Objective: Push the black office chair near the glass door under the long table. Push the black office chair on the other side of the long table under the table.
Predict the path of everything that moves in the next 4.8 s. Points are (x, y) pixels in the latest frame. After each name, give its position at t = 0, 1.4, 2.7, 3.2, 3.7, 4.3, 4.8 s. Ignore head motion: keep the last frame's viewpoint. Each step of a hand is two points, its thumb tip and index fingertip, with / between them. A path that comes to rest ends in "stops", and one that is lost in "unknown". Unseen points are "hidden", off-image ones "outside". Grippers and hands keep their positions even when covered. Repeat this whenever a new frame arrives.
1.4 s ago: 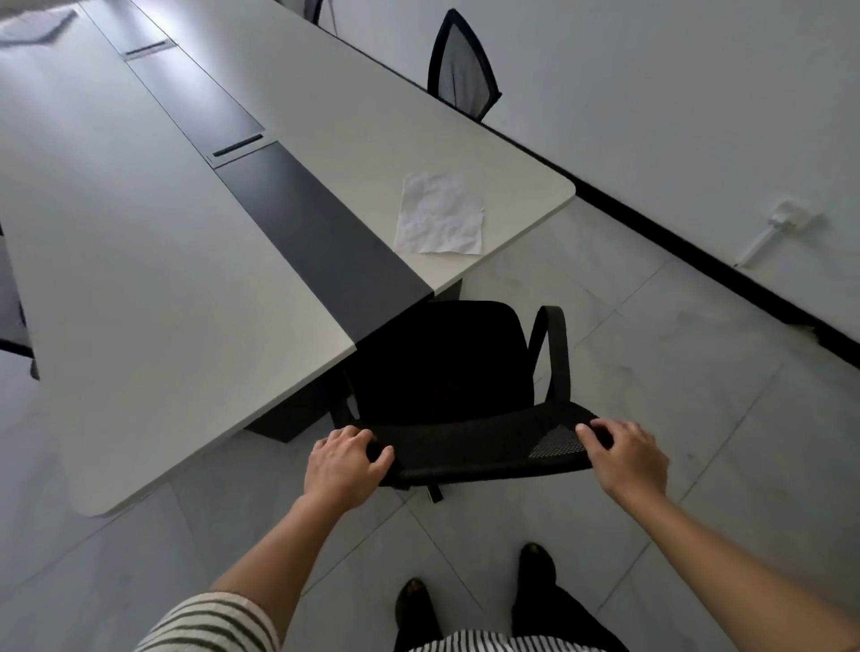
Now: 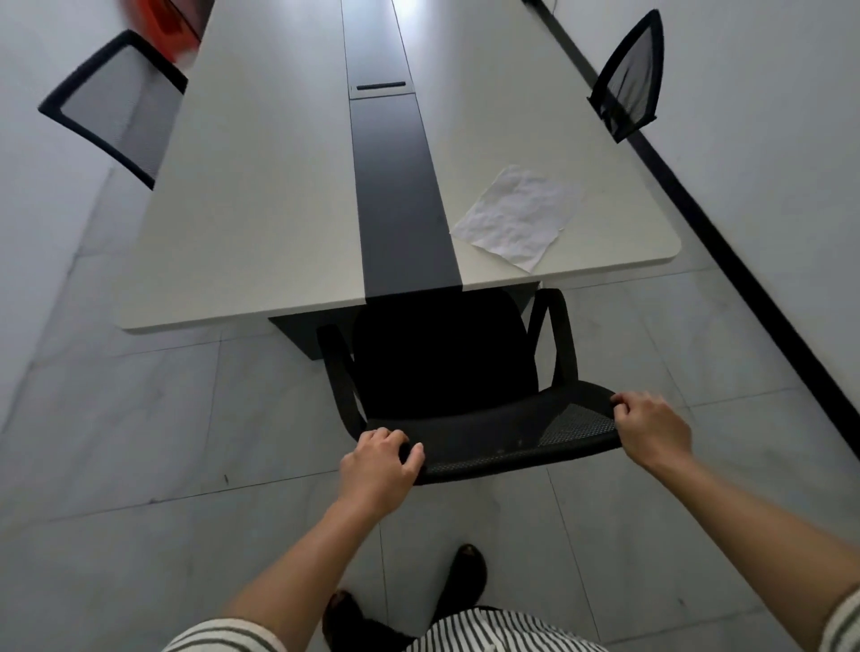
black mesh office chair: (457, 390) hidden hidden hidden hidden outside outside
black mesh office chair: (121, 110) (121, 110) (121, 110) (121, 110) (163, 122) (179, 178) (207, 214)
left hand: (418, 441)/(408, 443) outside outside outside outside (98, 47)/(109, 63) (107, 60)/(112, 72)
right hand: (623, 403)/(615, 399) outside outside (13, 58)/(30, 56) (69, 81)/(90, 70) (66, 72)/(78, 108) (96, 103)/(96, 122)

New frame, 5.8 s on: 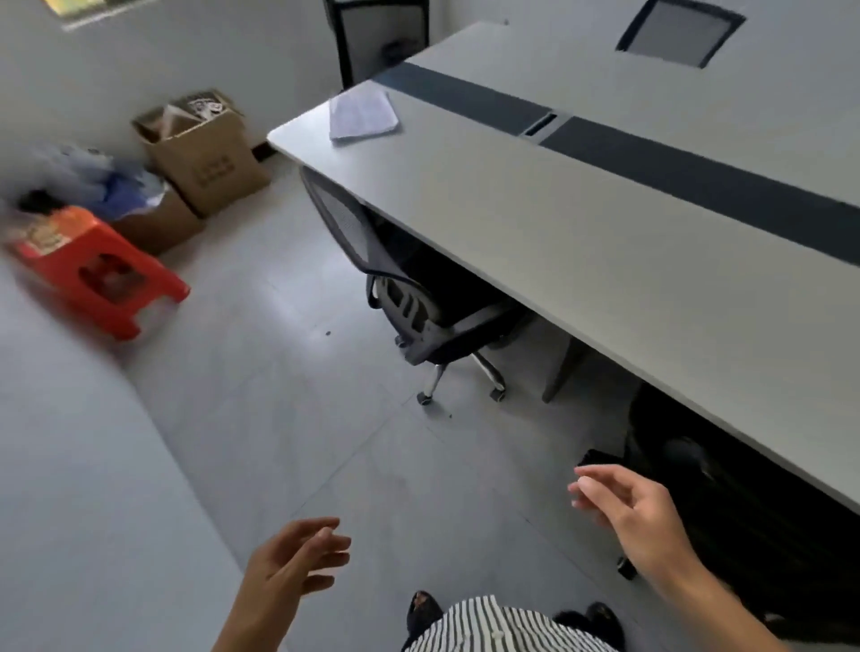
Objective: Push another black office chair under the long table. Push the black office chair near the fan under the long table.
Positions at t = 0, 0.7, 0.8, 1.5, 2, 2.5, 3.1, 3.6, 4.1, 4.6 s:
black mesh office chair: (417, 289) (417, 289) (417, 289) (407, 291) (403, 281) (405, 257) (383, 227) stops
left hand: (339, 532)/(343, 528) (161, 355)/(172, 349) (158, 302)/(165, 299) (264, 181)/(271, 182) (330, 208)/(328, 220) (346, 190)/(342, 202) (176, 144)/(180, 143) (93, 152)/(100, 149) (83, 78)/(88, 75) (119, 30)/(125, 32)
right hand: (582, 485)/(573, 478) (358, 300)/(352, 297) (337, 258)/(334, 254) (323, 239)/(345, 232) (409, 238)/(413, 263) (422, 235)/(422, 253) (260, 149)/(257, 149) (205, 125)/(201, 125) (179, 54)/(176, 54) (220, 42)/(217, 41)

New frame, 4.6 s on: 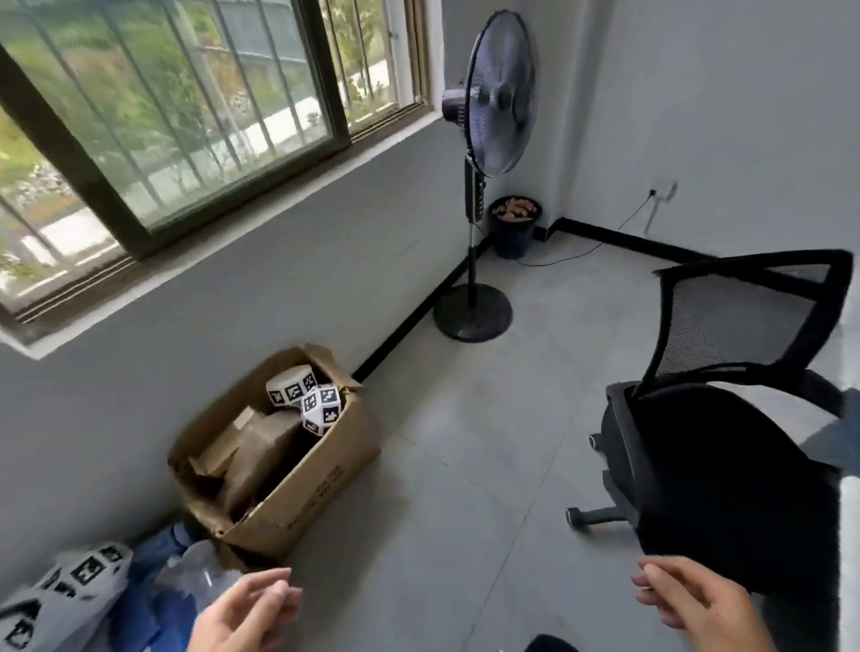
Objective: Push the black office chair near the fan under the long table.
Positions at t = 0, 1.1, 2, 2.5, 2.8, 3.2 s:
black mesh office chair: (726, 410) (726, 410) (711, 410) (661, 391) (666, 406) (699, 434)
left hand: (288, 592)/(300, 576) (518, 182)/(523, 183) (696, 174)/(701, 165) (682, 222)/(674, 237) (681, 249)/(669, 248) (712, 273)/(693, 274)
right hand: (647, 576)/(634, 573) (688, 220)/(684, 220) (721, 243)/(749, 245) (662, 260)/(642, 286) (665, 295)/(637, 301) (719, 338)/(689, 337)

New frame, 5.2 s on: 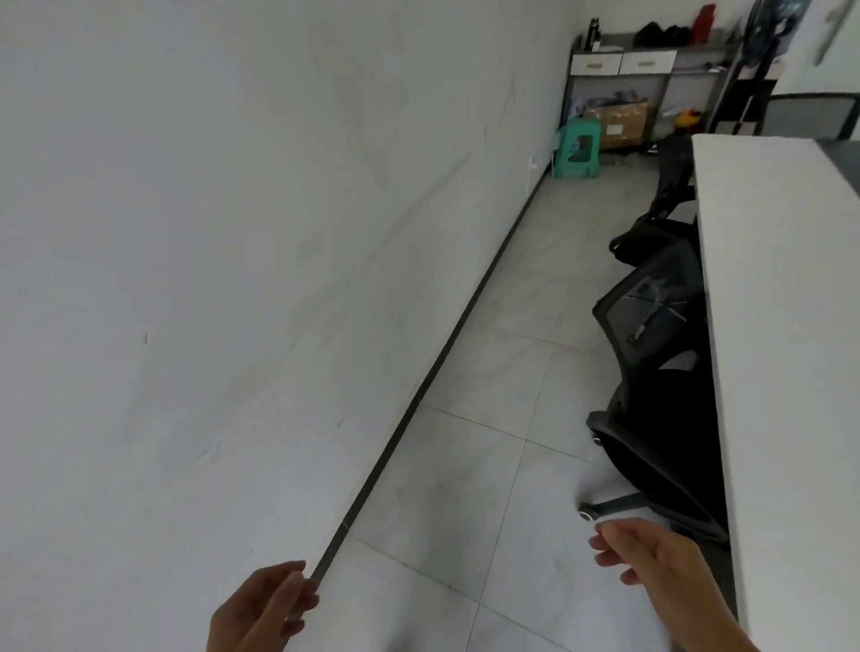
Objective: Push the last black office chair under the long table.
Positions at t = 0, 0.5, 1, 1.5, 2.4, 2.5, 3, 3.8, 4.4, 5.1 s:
black mesh office chair: (658, 383) (658, 383) (658, 383) (662, 370) (651, 424) (655, 437) (646, 453) (661, 459) stops
black mesh office chair: (665, 202) (665, 202) (665, 202) (665, 202) (665, 202) (665, 202) (665, 202) (665, 202) (665, 202) (656, 180)
left hand: (298, 578)/(313, 573) (381, 317)/(387, 316) (473, 235)/(478, 237) (536, 213)/(538, 212) (667, 274)/(657, 273) (674, 281)/(664, 279) (672, 280)/(662, 279) (548, 167)/(549, 165) (579, 127)/(581, 127) (630, 108)/(631, 108)
right hand: (605, 535)/(593, 537) (563, 374)/(553, 373) (607, 272)/(626, 274) (611, 282)/(634, 274) (662, 334)/(639, 346) (679, 345)/(655, 356) (675, 358)/(659, 370) (598, 198)/(595, 196) (639, 154)/(635, 153) (660, 134)/(674, 141)

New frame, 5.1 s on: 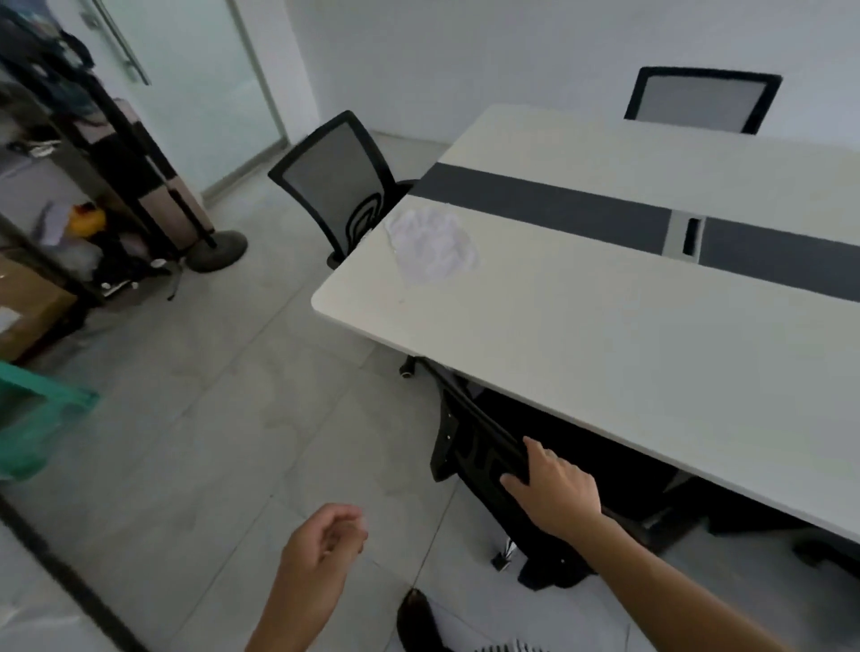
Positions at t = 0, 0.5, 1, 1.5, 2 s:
black mesh office chair: (517, 477) (535, 495) (548, 493) (540, 489) (537, 484)
left hand: (370, 525)/(372, 521) (496, 449)/(489, 437) (524, 405)/(501, 401) (516, 424)/(495, 412) (488, 417)/(482, 410)
right hand: (506, 464)/(524, 432) (608, 478)/(616, 476) (686, 430)/(699, 478) (674, 441)/(685, 481) (616, 460)/(629, 468)

